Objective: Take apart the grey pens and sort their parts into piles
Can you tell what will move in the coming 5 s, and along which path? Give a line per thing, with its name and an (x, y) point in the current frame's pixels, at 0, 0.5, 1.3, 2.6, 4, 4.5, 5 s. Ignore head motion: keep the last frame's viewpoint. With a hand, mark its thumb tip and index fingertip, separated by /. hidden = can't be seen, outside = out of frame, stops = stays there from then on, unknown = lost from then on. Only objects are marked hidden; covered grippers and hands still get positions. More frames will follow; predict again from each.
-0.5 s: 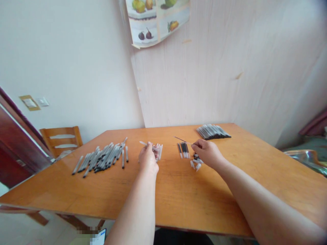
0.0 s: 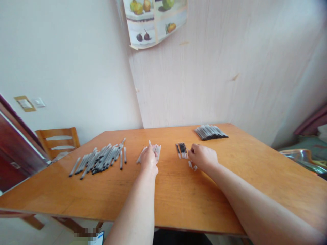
grey pen barrel: (150, 145) (144, 145) (135, 156) stops
grey pen: (125, 155) (125, 155) (124, 152) (134, 144) (187, 147) (178, 145) (164, 148)
left hand: (152, 144)/(156, 147) (150, 145)/(151, 148) (137, 155)/(134, 157) (132, 150)/(132, 152) (181, 153)/(182, 161) (173, 150)/(178, 157) (164, 148)/(168, 149)
right hand: (190, 151)/(194, 154) (189, 147)/(191, 150) (193, 142)/(194, 146) (196, 137)/(196, 141) (201, 131)/(201, 137) (202, 136)/(201, 139) (199, 147)/(199, 147)

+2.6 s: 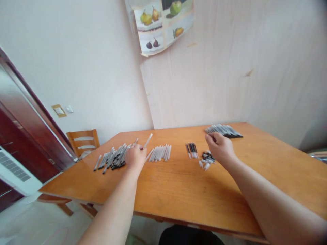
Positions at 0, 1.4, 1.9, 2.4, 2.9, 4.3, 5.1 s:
grey pen: (147, 143) (196, 146) (188, 144) (174, 147) stops
left hand: (145, 149)/(144, 150) (191, 152)/(192, 160) (183, 149)/(188, 156) (174, 147)/(178, 148) (174, 146)/(175, 146) (177, 148)/(175, 149) (177, 148)/(175, 149)
right hand: (206, 136)/(206, 140) (211, 130)/(211, 136) (212, 135)/(212, 138) (209, 147)/(210, 147) (195, 146)/(197, 152) (184, 155)/(187, 159) (184, 154)/(187, 159)

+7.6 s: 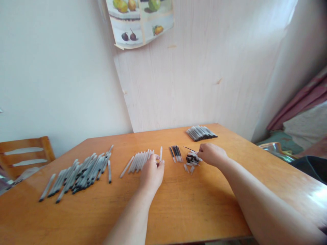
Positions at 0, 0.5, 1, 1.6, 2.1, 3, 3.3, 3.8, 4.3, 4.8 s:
grey pen: (161, 154) (160, 159) (153, 156) (153, 162) (153, 162) (153, 162) (153, 162) hidden hidden hidden
grey pen: (109, 171) (109, 171) (109, 171) (113, 165) (115, 160) (184, 153) (183, 154) (179, 152) (167, 155) (157, 153)
thin black ink refill: (191, 150) (186, 151) stops
left hand: (163, 161)/(160, 160) (161, 166)/(159, 164) (156, 166)/(158, 164) (118, 167)/(113, 167) (113, 169)/(113, 172) (180, 162)/(181, 164) (177, 161)/(179, 169) (172, 159)/(177, 166) (164, 158)/(169, 159) (162, 156)/(161, 155)
right hand: (199, 153)/(202, 155) (192, 150)/(195, 152) (189, 150)/(193, 154) (187, 149)/(191, 154) (186, 148)/(189, 154) (190, 139)/(188, 145) (204, 130)/(201, 136) (194, 140)/(195, 141) (197, 149)/(197, 152) (176, 157)/(175, 165)

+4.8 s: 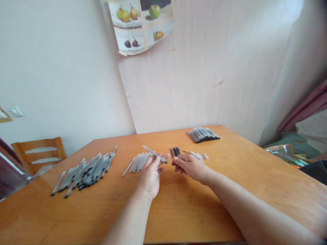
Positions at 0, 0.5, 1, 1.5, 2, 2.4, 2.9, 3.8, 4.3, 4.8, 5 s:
grey pen: (155, 154) (156, 154) (156, 154) (156, 154) (156, 155) (155, 155) (152, 156) (152, 158) (127, 157) (144, 152) (148, 155)
thin black ink refill: hidden hidden hidden hidden hidden hidden hidden hidden (169, 158) (184, 153) (187, 147)
left hand: (161, 157)/(161, 156) (163, 158)/(164, 159) (163, 157)/(163, 159) (163, 158)/(164, 159) (163, 158)/(164, 160) (163, 158)/(163, 159) (159, 156)/(158, 158) (158, 158)/(157, 159) (138, 156)/(137, 157) (146, 159)/(142, 156) (147, 162)/(145, 159)
right hand: (174, 158)/(174, 166) (170, 164)/(171, 169) (169, 164)/(172, 170) (169, 162)/(171, 169) (169, 165)/(173, 168) (169, 164)/(172, 169) (171, 168)/(174, 168) (175, 162)/(180, 167) (181, 162)/(185, 168) (187, 156)/(191, 161) (192, 152)/(196, 157)

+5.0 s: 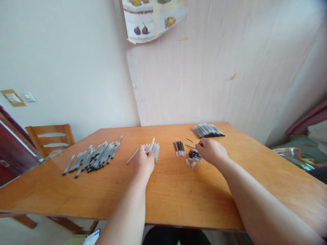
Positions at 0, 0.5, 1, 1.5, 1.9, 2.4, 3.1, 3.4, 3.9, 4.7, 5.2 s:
small black pen tip: hidden hidden hidden hidden hidden hidden (182, 161) (174, 163) hidden hidden hidden
left hand: (151, 152)/(149, 149) (151, 154)/(150, 151) (150, 156)/(149, 153) (151, 156)/(150, 154) (152, 155)/(150, 152) (153, 153)/(151, 151) (154, 152)/(152, 151) (155, 153)/(154, 151) (158, 155)/(158, 154) (164, 161)/(167, 161) (170, 163)/(173, 163)
right hand: (196, 146)/(199, 152) (197, 145)/(200, 150) (195, 144)/(196, 147) (191, 148)/(194, 147) (188, 142)/(191, 144) (185, 144)/(189, 147) (190, 161)/(192, 159) (189, 162)/(189, 156) (171, 171)/(173, 170) (175, 151)/(179, 150) (177, 143)/(181, 143)

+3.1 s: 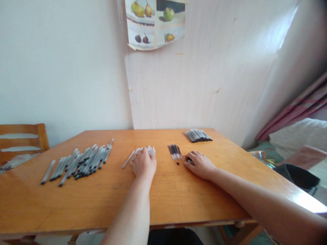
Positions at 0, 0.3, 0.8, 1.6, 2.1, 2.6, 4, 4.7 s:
small black pen tip: (178, 163) (170, 166) hidden hidden hidden hidden hidden hidden
left hand: (151, 155)/(149, 154) (152, 156)/(151, 155) (155, 158)/(155, 157) (161, 163)/(164, 164) (167, 166)/(169, 165) (165, 162)/(165, 163) (141, 157)/(140, 155) (105, 163)/(104, 160)
right hand: (185, 163)/(186, 161) (185, 164)/(184, 158) (170, 173)/(170, 172) (171, 154)/(174, 153) (173, 146)/(176, 147) (171, 164)/(172, 165) (196, 146)/(194, 148) (190, 148)/(189, 148)

